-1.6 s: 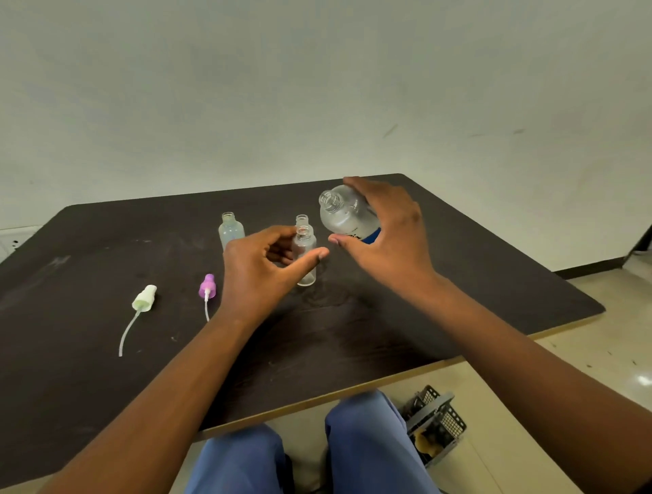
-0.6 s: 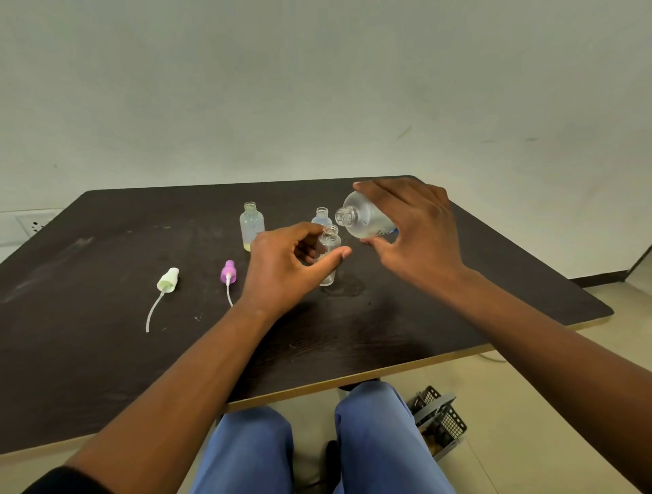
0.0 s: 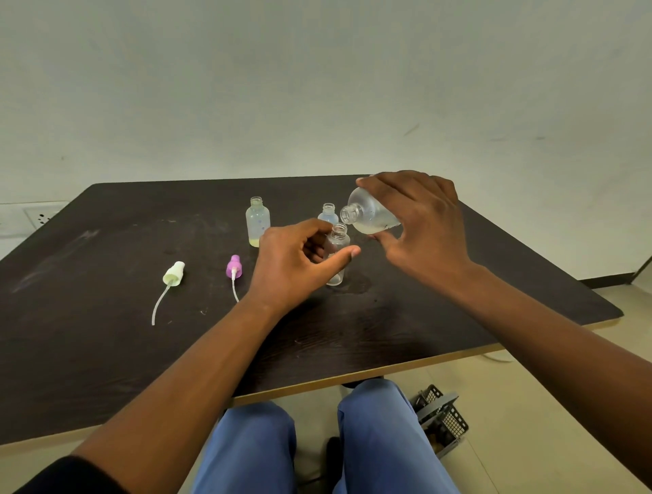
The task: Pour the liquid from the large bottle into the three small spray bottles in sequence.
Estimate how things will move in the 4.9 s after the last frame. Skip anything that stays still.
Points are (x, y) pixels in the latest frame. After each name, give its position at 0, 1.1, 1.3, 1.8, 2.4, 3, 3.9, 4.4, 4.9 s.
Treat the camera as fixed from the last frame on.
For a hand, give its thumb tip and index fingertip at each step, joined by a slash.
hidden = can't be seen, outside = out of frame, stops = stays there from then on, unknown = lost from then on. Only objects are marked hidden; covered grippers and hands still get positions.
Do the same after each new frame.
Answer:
large clear bottle with blue label: (385, 207) (388, 198) (387, 197) (389, 194) (391, 190) stops
right hand: (379, 228)/(370, 181) (390, 220)/(367, 178) (391, 219)/(366, 177) (394, 217)/(367, 176) stops

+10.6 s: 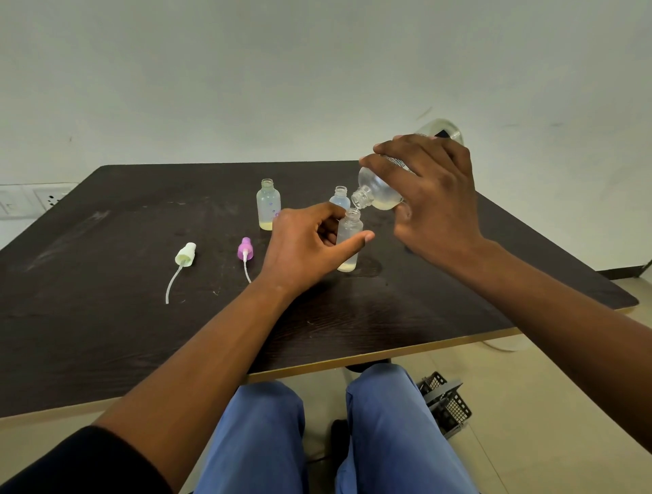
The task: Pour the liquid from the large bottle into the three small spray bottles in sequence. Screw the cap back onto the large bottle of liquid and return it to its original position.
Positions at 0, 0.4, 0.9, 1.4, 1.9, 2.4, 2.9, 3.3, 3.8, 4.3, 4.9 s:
large clear bottle with blue label: (405, 167) (405, 170) (402, 178) (397, 194) (396, 200) (399, 209) (377, 220) (369, 225) (369, 227) (372, 230) (375, 232)
blue bottle cap: hidden hidden hidden hidden hidden hidden hidden (427, 231) (419, 233) (430, 151) (395, 161)
small clear spray bottle: (349, 241) (350, 241) (350, 241) (345, 238) (338, 233) (345, 236) stops
left hand: (368, 228)/(347, 213) (368, 229)/(348, 215) (368, 231)/(346, 213) (361, 227)/(339, 211) (350, 222)/(330, 208) (352, 206)/(315, 161) (382, 235)/(348, 176) (382, 240)/(355, 194) (382, 240)/(354, 193) (383, 242)/(355, 193) (386, 243)/(358, 195)
right hand: (411, 195)/(374, 157) (409, 199)/(374, 160) (406, 202)/(376, 160) (369, 218)/(388, 160) (382, 181)/(404, 158) (385, 192)/(408, 158) (368, 204)/(390, 162) (421, 178)/(407, 170) (428, 245)/(407, 225) (423, 158)/(419, 139) (396, 166)/(396, 152)

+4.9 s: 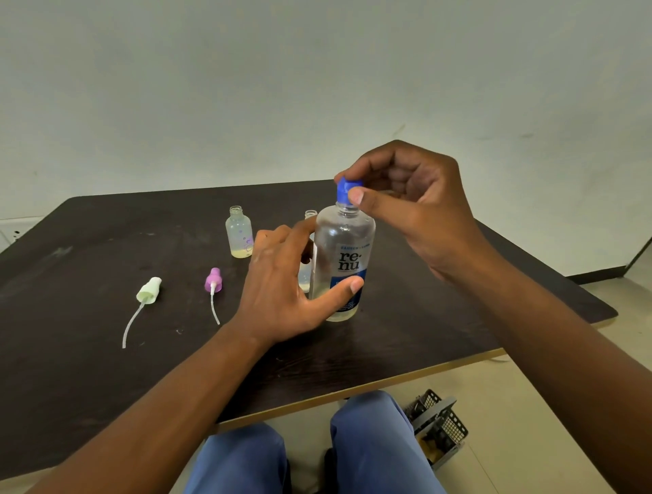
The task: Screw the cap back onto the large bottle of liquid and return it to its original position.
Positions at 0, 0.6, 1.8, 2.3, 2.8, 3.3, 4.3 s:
large clear bottle with blue label: (342, 260) (340, 261) (332, 266) (333, 266) (334, 267) (335, 268) (379, 212)
blue bottle cap: (348, 191) (347, 193) (335, 199) (337, 201) (339, 202) (343, 200) (390, 147)
left hand: (353, 272)/(324, 221) (348, 273)/(321, 221) (339, 277)/(324, 231) (339, 279)/(323, 229) (341, 281)/(324, 231) (345, 278)/(326, 231) (320, 243)/(306, 215)
right hand: (355, 193)/(355, 179) (352, 199)/(353, 185) (329, 211)/(336, 195) (321, 211)/(337, 197) (320, 212)/(339, 199) (323, 209)/(343, 191) (368, 204)/(387, 184)

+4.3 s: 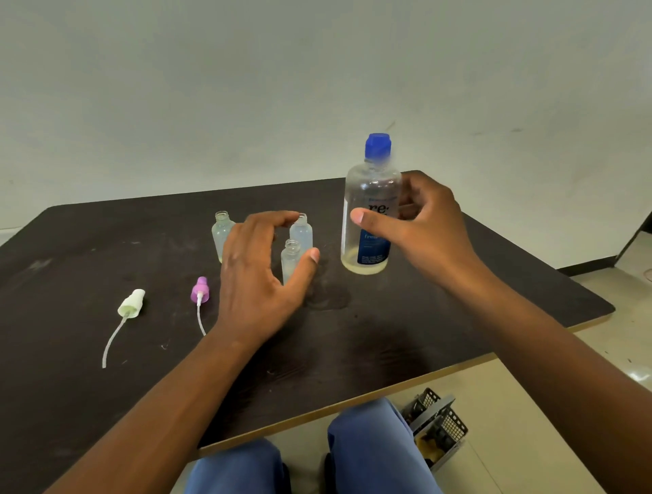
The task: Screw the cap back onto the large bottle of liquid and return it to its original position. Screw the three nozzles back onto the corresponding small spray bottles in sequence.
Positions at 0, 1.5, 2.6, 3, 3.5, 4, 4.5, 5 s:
large clear bottle with blue label: (370, 214) (363, 179) stops
light pink spray nozzle: hidden hidden (263, 271) (244, 228) (218, 194) (261, 266) (258, 273) (258, 273)
white spray nozzle: (131, 305) (131, 305) (131, 305) (131, 305) (131, 305) (131, 305) (137, 299) (142, 293)
left hand: (310, 248)/(294, 219) (320, 255)/(304, 222) (267, 264)/(259, 269) (244, 222)/(251, 240) (216, 205)/(229, 205) (265, 257)/(258, 272) (180, 261)/(175, 270) (143, 297)/(136, 295)
right hand: (357, 206)/(377, 185) (356, 177)/(388, 155) (284, 275)/(296, 241) (284, 274)/(292, 253) (283, 280)/(291, 258) stops

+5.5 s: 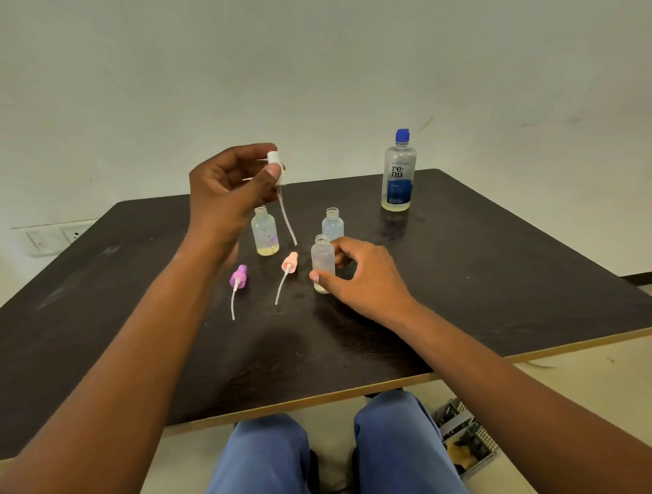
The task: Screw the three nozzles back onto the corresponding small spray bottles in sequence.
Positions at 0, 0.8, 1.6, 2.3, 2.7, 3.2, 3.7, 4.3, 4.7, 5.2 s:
white spray nozzle: (275, 165) (307, 187) (321, 231) stops
left hand: (274, 168)/(272, 152) (305, 190)/(300, 169) (320, 226)/(316, 212) (325, 239)/(329, 220) (324, 234)/(322, 213) (324, 237)/(321, 219) (334, 237)/(320, 235) (330, 235)/(324, 237) (335, 237)/(320, 241) (333, 236)/(328, 241)

